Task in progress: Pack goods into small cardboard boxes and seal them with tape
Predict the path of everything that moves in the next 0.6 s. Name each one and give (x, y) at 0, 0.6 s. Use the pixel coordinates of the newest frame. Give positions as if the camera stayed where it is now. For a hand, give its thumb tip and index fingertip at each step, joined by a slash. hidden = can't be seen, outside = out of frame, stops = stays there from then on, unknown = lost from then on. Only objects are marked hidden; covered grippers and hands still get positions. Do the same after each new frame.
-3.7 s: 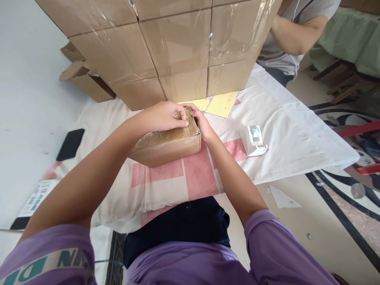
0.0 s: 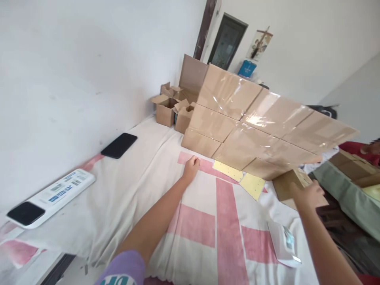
left hand: (199, 160)/(197, 164) (169, 120)/(158, 114)

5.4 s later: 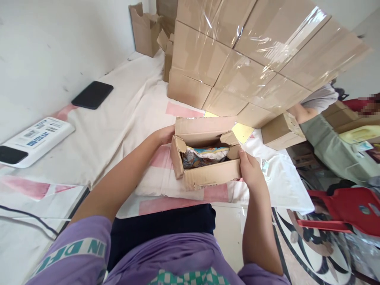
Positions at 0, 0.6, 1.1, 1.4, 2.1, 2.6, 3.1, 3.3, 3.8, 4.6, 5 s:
long cardboard box with old tape: (207, 156) (208, 161) (205, 155) (204, 156) (201, 158) (198, 157) (200, 157) (200, 157) (198, 158) (203, 158) (205, 161)
left hand: (186, 129)/(192, 134) (182, 136)/(190, 136) (184, 137)/(191, 137) (184, 137)/(191, 137) (182, 133)/(191, 136) (183, 131)/(193, 135) (184, 133)/(194, 136) (184, 135)/(194, 137) (187, 137)/(193, 138) (187, 131)/(196, 135) (189, 131)/(184, 133)
right hand: (240, 148)/(230, 154) (238, 168)/(237, 157) (235, 159)/(242, 156) (233, 160)/(241, 145) (237, 159)/(228, 153) (234, 159)/(226, 157) (236, 156)/(233, 150) (236, 158)/(233, 151) (234, 162)/(228, 156) (246, 175)/(251, 162) (233, 181)/(230, 179)

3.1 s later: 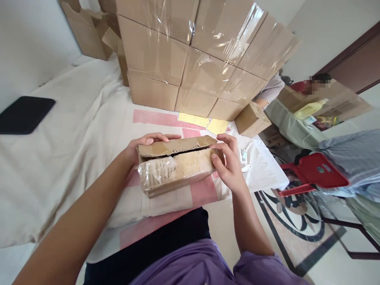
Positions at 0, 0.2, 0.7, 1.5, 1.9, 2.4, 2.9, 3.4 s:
left hand: (153, 142)/(166, 143) (153, 144)/(167, 144) (157, 145)/(165, 145) (155, 139)/(168, 142) (161, 138)/(156, 141) (155, 142)/(148, 137) stops
right hand: (214, 155)/(210, 149) (214, 157)/(210, 151) (213, 160)/(206, 156) (227, 170)/(230, 156) (218, 178)/(215, 176) (222, 180)/(216, 179) stops

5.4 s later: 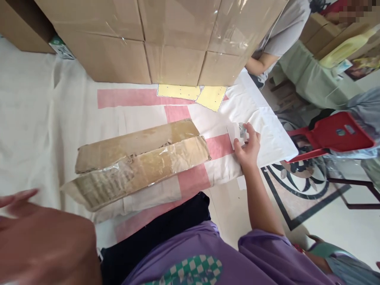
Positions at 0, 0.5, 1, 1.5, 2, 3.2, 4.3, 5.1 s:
long cardboard box with old tape: (140, 165) (145, 140) (149, 122) stops
right hand: (235, 141)/(245, 123) (238, 142)/(249, 122) (244, 138)/(265, 122) (253, 137)/(243, 132) (254, 131)/(240, 142) (249, 130)/(249, 139) (246, 142)/(249, 147) (244, 146)/(247, 152)

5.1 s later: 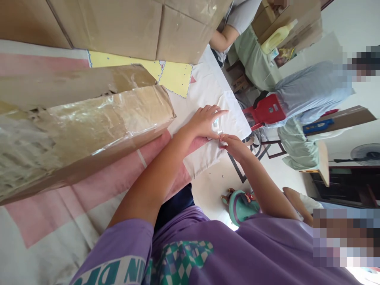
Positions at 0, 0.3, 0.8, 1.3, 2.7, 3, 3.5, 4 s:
long cardboard box with old tape: (80, 127) (80, 127) (80, 127) (80, 127) (80, 127) (80, 127) (80, 127) (113, 112)
strip of clear tape: hidden hidden hidden hidden (252, 141) (187, 211) (168, 232) hidden
left hand: (217, 136)/(228, 112) (220, 135)/(227, 114) (220, 133)/(226, 106) (221, 133)/(225, 106) (264, 136)/(267, 124) (178, 218)/(181, 212) (163, 230)/(164, 242) unknown
right hand: (220, 136)/(222, 141) (217, 135)/(220, 141) (218, 135)/(219, 141) (220, 134)/(220, 142) (243, 144)/(232, 144) (197, 205)/(180, 210) (179, 242)/(158, 242) (151, 91)/(142, 57)

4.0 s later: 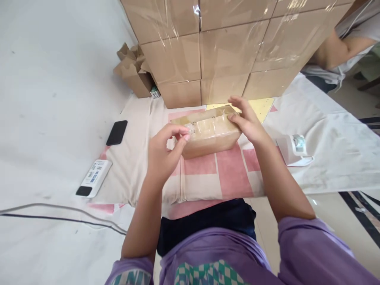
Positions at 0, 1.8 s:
strip of clear tape: (191, 130) (222, 116)
left hand: (185, 137)/(188, 135) (225, 119)/(224, 106)
right hand: (231, 117)/(230, 103) (238, 115)/(227, 106)

